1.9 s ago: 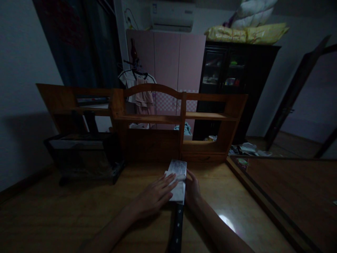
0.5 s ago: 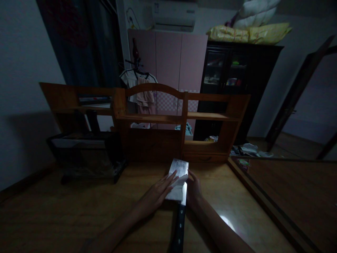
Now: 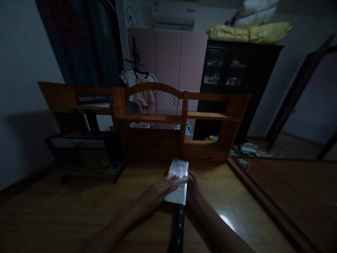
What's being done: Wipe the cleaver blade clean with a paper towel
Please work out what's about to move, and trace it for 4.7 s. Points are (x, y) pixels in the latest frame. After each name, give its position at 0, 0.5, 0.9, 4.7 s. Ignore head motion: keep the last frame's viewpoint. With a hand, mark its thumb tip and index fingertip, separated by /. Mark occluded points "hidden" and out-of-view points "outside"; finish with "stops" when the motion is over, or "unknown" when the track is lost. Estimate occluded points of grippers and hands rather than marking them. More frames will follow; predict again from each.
white paper towel: (176, 190) (177, 187) (182, 200) (183, 208)
left hand: (171, 191)/(182, 187) (174, 193)/(182, 180) (180, 206)/(192, 203) (183, 211)/(187, 216)

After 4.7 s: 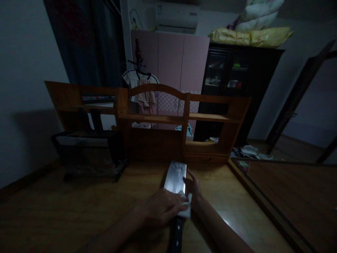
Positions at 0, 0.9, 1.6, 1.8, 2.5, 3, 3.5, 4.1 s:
white paper towel: (184, 207) (173, 219) (175, 222) (178, 224) (180, 228) (181, 227) (180, 236) (182, 215)
left hand: (184, 209)/(188, 214) (185, 230)/(192, 207) (178, 241)/(186, 220) (183, 246)/(182, 220) outside/(182, 221) (175, 245)/(190, 219) outside/(188, 232) (181, 237)/(188, 207)

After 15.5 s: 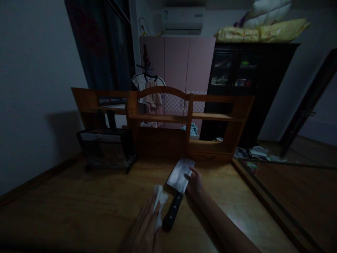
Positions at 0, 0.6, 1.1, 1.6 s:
white paper towel: (159, 204) (181, 191) (175, 182) (181, 192)
left hand: (155, 227)/(162, 204) (176, 209)/(183, 188) (171, 186)/(169, 167) (182, 211)/(191, 194)

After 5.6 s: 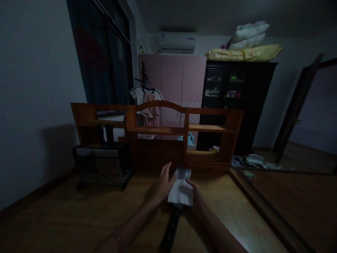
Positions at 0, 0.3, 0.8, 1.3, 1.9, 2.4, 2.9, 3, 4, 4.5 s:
steel cleaver with black handle: (179, 200) (178, 197) (178, 195) (178, 195) (168, 193) (172, 199) (172, 205) (172, 205) (172, 204) (171, 200)
white paper towel: (181, 192) (181, 184) (185, 180) (183, 181) (179, 181) (187, 178) (170, 187) (169, 184) (176, 192) (174, 202)
left hand: (175, 174)/(172, 163) (167, 176)/(172, 169) (185, 200)/(176, 174) (181, 200)/(176, 177) (170, 182)/(171, 180) (174, 185)/(175, 184) unknown
right hand: (186, 179)/(181, 181) (185, 177)/(181, 175) (192, 175)/(185, 174) (190, 174)/(182, 174) (186, 174)/(179, 175) (191, 174)/(189, 169) (177, 195)/(173, 178) (175, 197)/(172, 178) (177, 187)/(176, 172) (176, 191)/(173, 180)

